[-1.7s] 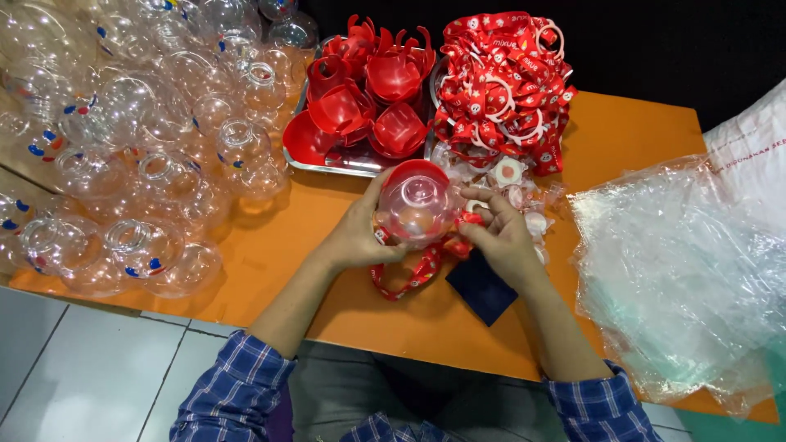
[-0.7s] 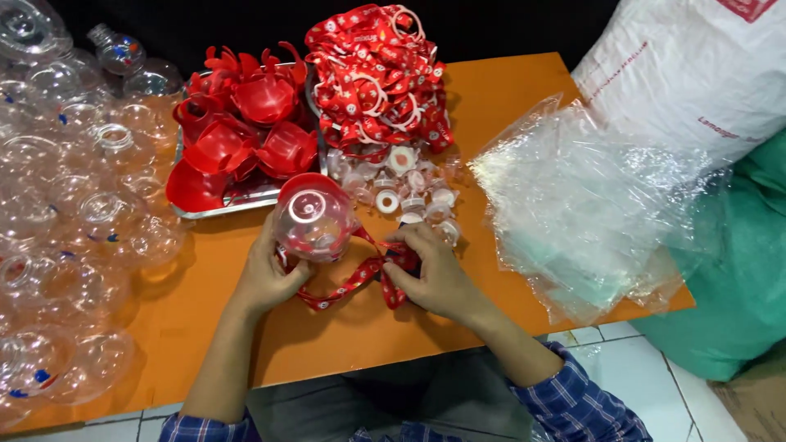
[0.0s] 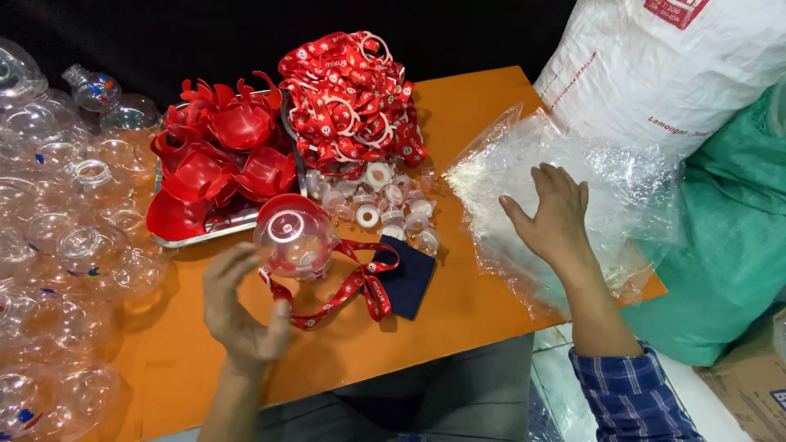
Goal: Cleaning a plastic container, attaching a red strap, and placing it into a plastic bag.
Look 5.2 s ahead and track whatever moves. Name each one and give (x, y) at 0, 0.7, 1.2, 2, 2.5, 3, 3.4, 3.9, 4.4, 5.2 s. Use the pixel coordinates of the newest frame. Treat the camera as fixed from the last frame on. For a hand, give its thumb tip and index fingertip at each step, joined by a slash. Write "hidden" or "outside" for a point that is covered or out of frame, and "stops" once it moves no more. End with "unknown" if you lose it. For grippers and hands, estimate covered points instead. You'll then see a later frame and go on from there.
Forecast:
clear plastic bag: (559, 203) (553, 206) (452, 252) (391, 349) (421, 313) (402, 331) (392, 312) (402, 315) (400, 317) (394, 323)
left hand: (278, 296)/(256, 257) (367, 326)/(367, 310) (376, 314)/(359, 274) (336, 324)/(347, 311) (373, 371)/(368, 324) (361, 364)/(369, 358) (293, 330)/(306, 317) (300, 334)/(318, 325) (294, 332)/(308, 309) (312, 341)/(326, 334)
right hand: (505, 199)/(533, 170) (530, 190)/(557, 161) (489, 319)/(497, 280) (427, 294)/(426, 280) (481, 248)/(471, 242) (431, 272)/(426, 253) (468, 236)/(461, 245) (490, 265)/(480, 274) (492, 271)/(485, 284) (484, 275)/(466, 253)

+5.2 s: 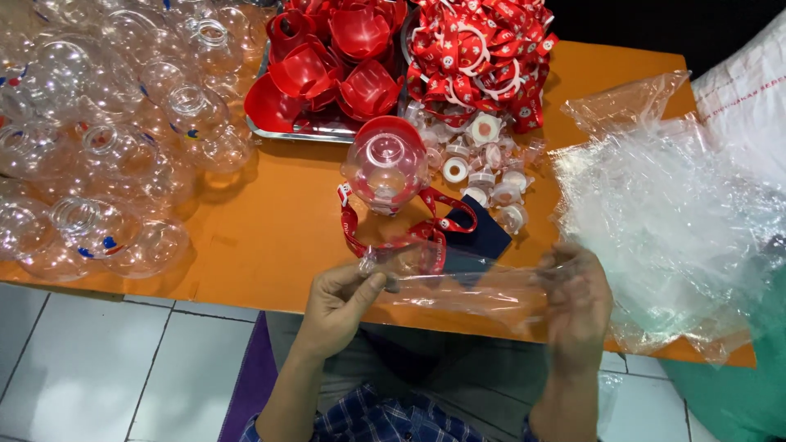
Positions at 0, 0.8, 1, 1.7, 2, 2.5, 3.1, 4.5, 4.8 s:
clear plastic bag: (464, 289) (440, 272) (424, 259) (454, 278) (454, 272) (456, 186) (474, 266) (399, 42) (380, 46)
left hand: (382, 276)/(396, 274) (356, 267)/(368, 264) (345, 271)/(355, 265) (348, 258)/(362, 256) (360, 257)/(366, 253) (374, 258)/(375, 260) (333, 199)/(402, 209) (356, 124)/(363, 132) (350, 135)/(361, 141)
right hand: (582, 277)/(561, 246) (581, 243)/(556, 229) (520, 271)/(507, 257) (549, 297)/(546, 276) (521, 273)/(481, 260) (478, 238)/(421, 237) (456, 221)/(442, 223) (421, 131)/(419, 126) (421, 127)/(416, 122)

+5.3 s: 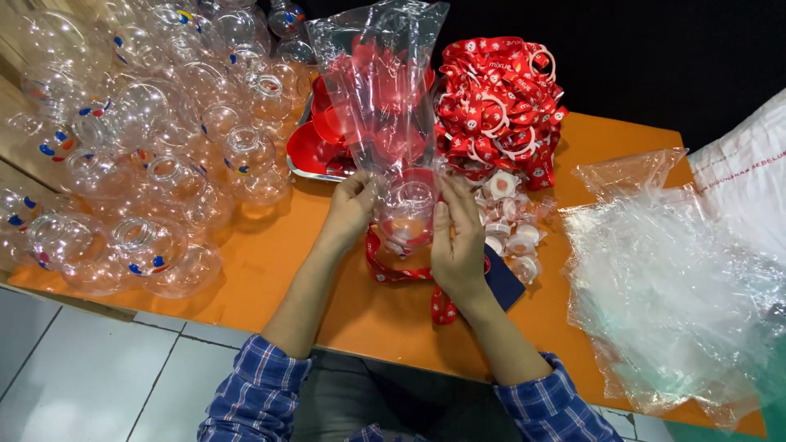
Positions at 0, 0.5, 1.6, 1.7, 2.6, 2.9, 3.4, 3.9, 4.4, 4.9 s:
clear plastic bag: (387, 104) (386, 104) (532, 151) (537, 186) (443, 327) (421, 322) (404, 330) (412, 280) (406, 187) (442, 153)
left hand: (382, 180)/(385, 187) (382, 173)/(383, 198) (380, 184)/(394, 186) (396, 180)/(409, 180) (396, 202)/(416, 221) (392, 214)/(400, 224) (394, 172)/(399, 181) (392, 167)/(396, 174) (375, 190)/(379, 183) (382, 193)/(384, 193)
right hand: (443, 206)/(436, 180) (437, 212)/(454, 167) (471, 256)/(501, 241) (512, 211)/(535, 184) (455, 222)/(446, 232) (464, 202)/(451, 207) (445, 193)/(443, 200) (442, 180)/(443, 190) (436, 209)/(437, 212) (463, 189)/(447, 188)

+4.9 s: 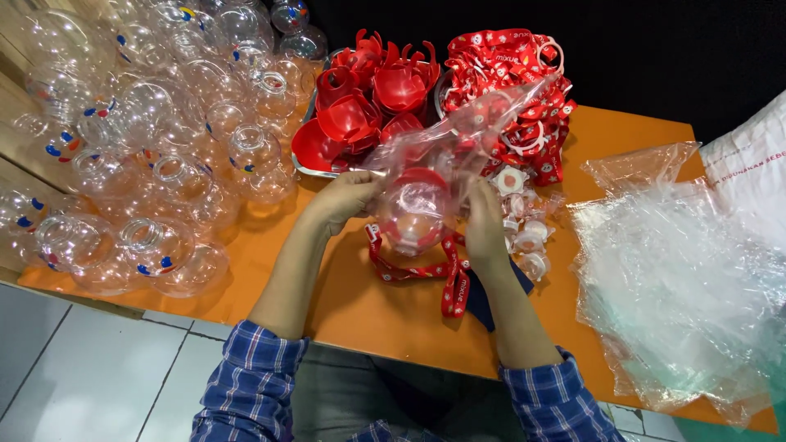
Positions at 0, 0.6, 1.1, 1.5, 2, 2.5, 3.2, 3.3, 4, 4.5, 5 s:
clear plastic bag: (448, 147) (443, 134) (397, 104) (386, 105) (393, 104) (391, 106) (401, 114) (401, 114) (414, 121) (418, 121) (404, 122)
left hand: (388, 188)/(390, 188) (376, 179)/(407, 154) (380, 158)/(418, 152) (367, 151)/(412, 150) (371, 145)/(417, 148) (390, 146)/(434, 162) (396, 148)/(433, 169) (403, 149)/(442, 171) (416, 157)/(434, 182) (410, 167)/(434, 180) (409, 179)/(425, 180)
right hand: (470, 184)/(454, 182) (456, 198)/(454, 191) (447, 203)/(445, 195) (460, 199)/(454, 179) (465, 196)/(445, 175) (460, 194)/(438, 180) (445, 210)/(434, 226) (440, 213)/(434, 216) (415, 230)/(399, 227) (417, 241)/(422, 225) (418, 254)/(426, 217)

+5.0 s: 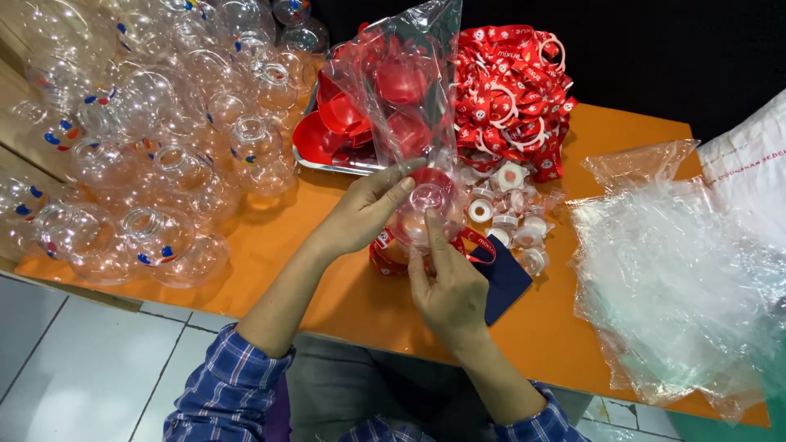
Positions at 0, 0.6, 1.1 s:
left hand: (410, 174)/(426, 176) (401, 182)/(419, 166) (396, 184)/(414, 169)

